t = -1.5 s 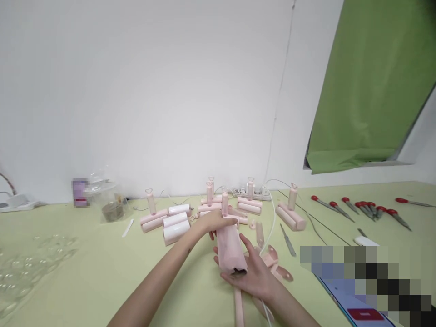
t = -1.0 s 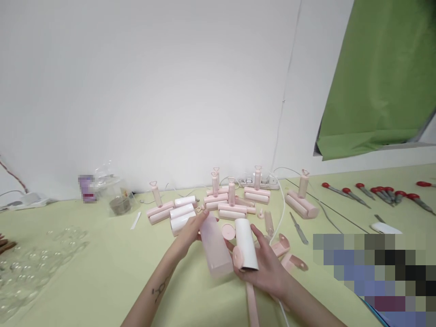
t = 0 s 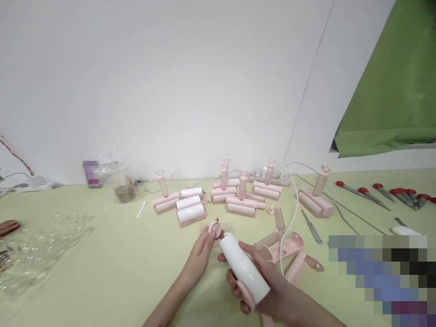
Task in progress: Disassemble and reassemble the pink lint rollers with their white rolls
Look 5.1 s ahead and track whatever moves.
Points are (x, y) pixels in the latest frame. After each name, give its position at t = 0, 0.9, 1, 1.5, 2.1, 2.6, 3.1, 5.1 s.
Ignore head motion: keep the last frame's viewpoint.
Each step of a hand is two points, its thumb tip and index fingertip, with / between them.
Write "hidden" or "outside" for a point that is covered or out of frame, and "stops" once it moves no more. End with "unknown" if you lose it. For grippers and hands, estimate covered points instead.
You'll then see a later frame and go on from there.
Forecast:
white lint roll: (244, 267) (247, 274) (248, 278) (223, 241) (230, 252) (222, 245) (211, 234) (231, 255)
round pink end cap: (215, 230) (225, 240) (227, 242) (207, 234) (216, 242) (206, 245) (190, 233) hidden
round pink end cap: (246, 295) (245, 300) (248, 304) (240, 250) hidden hidden (232, 237) hidden
pink roller frame: (268, 320) (268, 320) (268, 320) (268, 320) (268, 320) (268, 320) (268, 320) (245, 248)
translucent pink handle tube: (268, 241) (268, 241) (268, 241) (268, 241) (268, 241) (268, 241) (261, 243) (257, 234)
left hand: (215, 233)/(222, 224) (220, 238)/(232, 233) (223, 241)/(234, 233) (211, 241)/(209, 220) (222, 253)/(216, 228) (206, 238)/(226, 230) (193, 226)/(215, 223) (243, 286)/(219, 228)
right hand: (239, 243)/(219, 256) (240, 247)/(220, 260) (240, 248)/(224, 271) (250, 235)/(237, 228) (233, 270)/(229, 238) (239, 254)/(231, 226) (276, 245)/(262, 241) (242, 244)/(234, 250)

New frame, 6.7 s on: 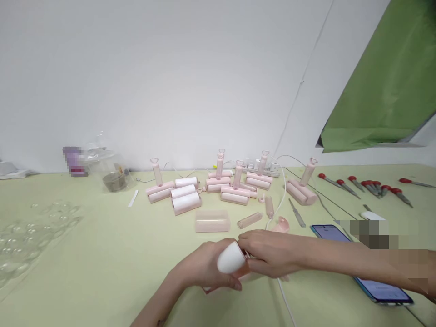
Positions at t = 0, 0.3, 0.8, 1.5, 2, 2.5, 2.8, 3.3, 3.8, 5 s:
white lint roll: (230, 258) (221, 245) (231, 232) (211, 232) (221, 247) (222, 247) (222, 247) (222, 248) hidden (213, 263)
translucent pink roller cover: (212, 221) (212, 221) (212, 221) (210, 236) (220, 250) (221, 250) (220, 250) (222, 250) (216, 264) (211, 268)
pink roller frame: (243, 267) (238, 246) (242, 225) (210, 222) (222, 235) (221, 235) (220, 237) (215, 241) (219, 252) (220, 252)
translucent pink handle tube: (250, 220) (250, 220) (250, 220) (250, 220) (246, 220) (243, 205) (225, 216) (224, 219) (222, 223) (213, 228)
pink handle cap with loop: (201, 189) (201, 189) (201, 189) (201, 189) (201, 189) (201, 189) (201, 189) (201, 189) (201, 189) (200, 179)
left hand: (242, 292)/(242, 259) (233, 263)/(234, 242) (220, 250)/(202, 201) (204, 238)/(200, 220) (205, 251)/(205, 226) (207, 254)/(209, 233) (208, 255)/(208, 233) (214, 272)/(204, 245) (233, 280)/(212, 261) (233, 224)/(218, 233)
right hand: (251, 262)/(249, 265) (246, 257)/(240, 246) (236, 210)/(230, 210) (199, 225)/(196, 219) (261, 219)/(251, 222) (241, 213)/(241, 212) (226, 215)/(226, 214) (221, 219)/(231, 217) (219, 220)/(230, 221) (200, 182)/(201, 184)

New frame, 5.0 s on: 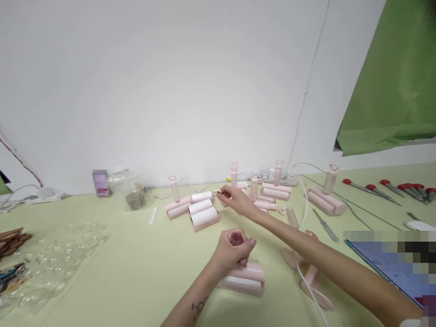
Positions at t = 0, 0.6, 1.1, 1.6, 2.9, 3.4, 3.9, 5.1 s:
white lint roll: (242, 284) (243, 284) (247, 285) (250, 284) (249, 225) stops
translucent pink roller cover: (242, 290) (243, 290) (247, 291) (250, 290) (248, 229) stops
pink roller frame: (248, 272) (247, 272) (250, 271) (251, 274) (250, 215) stops
translucent pink handle tube: (238, 245) (236, 245) (241, 252) hidden (250, 201) stops
pink handle cap with loop: (217, 193) (236, 227) (237, 227) (235, 232) (250, 185) stops
white lint roll: (204, 216) (204, 216) (204, 216) (204, 216) (204, 216) (200, 220) (215, 235) (259, 224)
translucent pink roller cover: (206, 223) (206, 223) (206, 223) (206, 223) (206, 223) (203, 228) (215, 242) (221, 237)
left hand: (258, 240)/(243, 251) (248, 242)/(242, 255) (249, 255)/(241, 254) (234, 230)/(236, 243) unknown
right hand: (218, 197)/(218, 199) (236, 229)/(237, 234) (226, 244)/(217, 237) (230, 245)/(207, 238) (260, 221)/(256, 208) (210, 233)/(201, 215) (213, 234)/(209, 222) (253, 214)/(248, 219)

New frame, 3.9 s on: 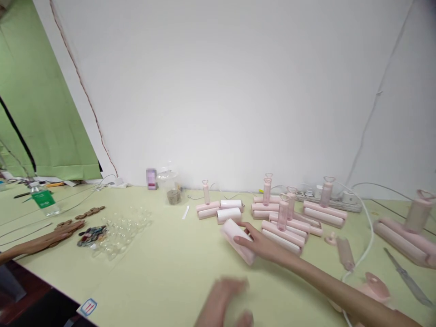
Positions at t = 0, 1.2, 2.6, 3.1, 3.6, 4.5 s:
white lint roll: (238, 240) (286, 237) (253, 250) (259, 255) (276, 261) (251, 261)
translucent pink roller cover: (238, 245) (246, 242) (240, 235) stops
pink roller frame: (368, 306) (368, 306) (368, 306) (368, 306) (368, 306) (360, 318)
left hand: (240, 278)/(237, 254) (240, 247)/(230, 222) (238, 243)/(237, 226) (250, 264)/(253, 246) (245, 240)/(246, 224) (254, 244)/(259, 251)
right hand: (237, 238)/(235, 227) (281, 227)/(274, 231) (275, 238)/(258, 242) (274, 243)/(260, 235) (269, 299)/(269, 224) (370, 299)/(347, 292)

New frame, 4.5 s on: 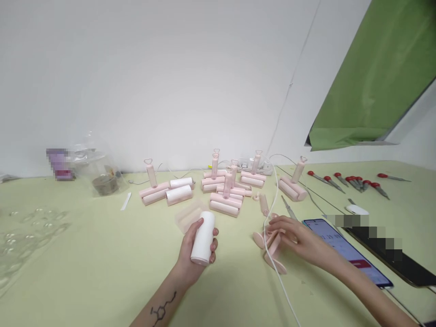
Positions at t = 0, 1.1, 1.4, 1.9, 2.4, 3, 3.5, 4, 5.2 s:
white lint roll: (203, 237) (204, 233) (205, 221) (213, 230) (212, 234) (224, 246) (225, 250) (235, 231) (215, 248)
translucent pink roller cover: (189, 216) (189, 216) (189, 216) (189, 216) (189, 216) (189, 216) (189, 216) (194, 218) (217, 252)
pink roller frame: (275, 248) (249, 230) (240, 224) (223, 226) (224, 232) (236, 251) (238, 249) (241, 219) (212, 236)
left hand: (205, 219)/(210, 224) (201, 215)/(206, 217) (199, 204)/(197, 203) (209, 215)/(198, 206) (221, 224)/(199, 210) (240, 275)/(231, 244) (235, 273)/(235, 236) (196, 230)/(179, 203) (201, 255)/(200, 234)

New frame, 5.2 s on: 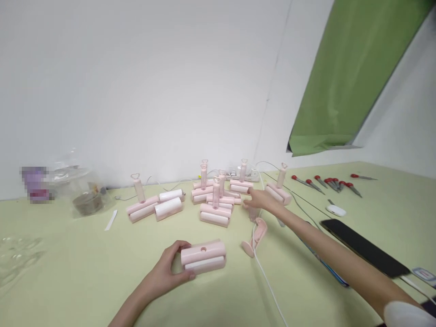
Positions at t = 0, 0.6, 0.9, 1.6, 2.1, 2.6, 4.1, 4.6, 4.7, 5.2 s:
white lint roll: (205, 264) (207, 264) (208, 270) (206, 274) (212, 276) (212, 276) (219, 276) stops
translucent pink roller cover: (206, 269) (207, 269) (209, 274) (207, 277) (212, 281) (212, 281) (219, 280) (219, 282) stops
pink roller frame: (203, 252) (203, 252) (209, 257) (205, 261) (211, 261) (211, 261) (221, 267) (219, 266) stops
translucent pink handle tube: (253, 211) (259, 185) (219, 232) (210, 246) (209, 246) (209, 246) hidden hidden hidden (203, 253)
pink handle cap with loop: hidden hidden hidden hidden (247, 196) (252, 191) (210, 229) (210, 233) (210, 235) (202, 231)
left hand: (191, 274)/(190, 250) (192, 272)/(191, 250) (198, 280)/(196, 254) (199, 286)/(194, 258) (179, 274)/(190, 248) unknown
right hand: (246, 198)/(247, 195) (258, 184)/(256, 174) (228, 231)/(222, 222) (206, 245)/(214, 244) (241, 194)/(245, 201) (243, 193)/(242, 193) (195, 234)/(184, 252) (200, 240)/(194, 252) (201, 243)/(195, 252) (187, 234)/(179, 234)

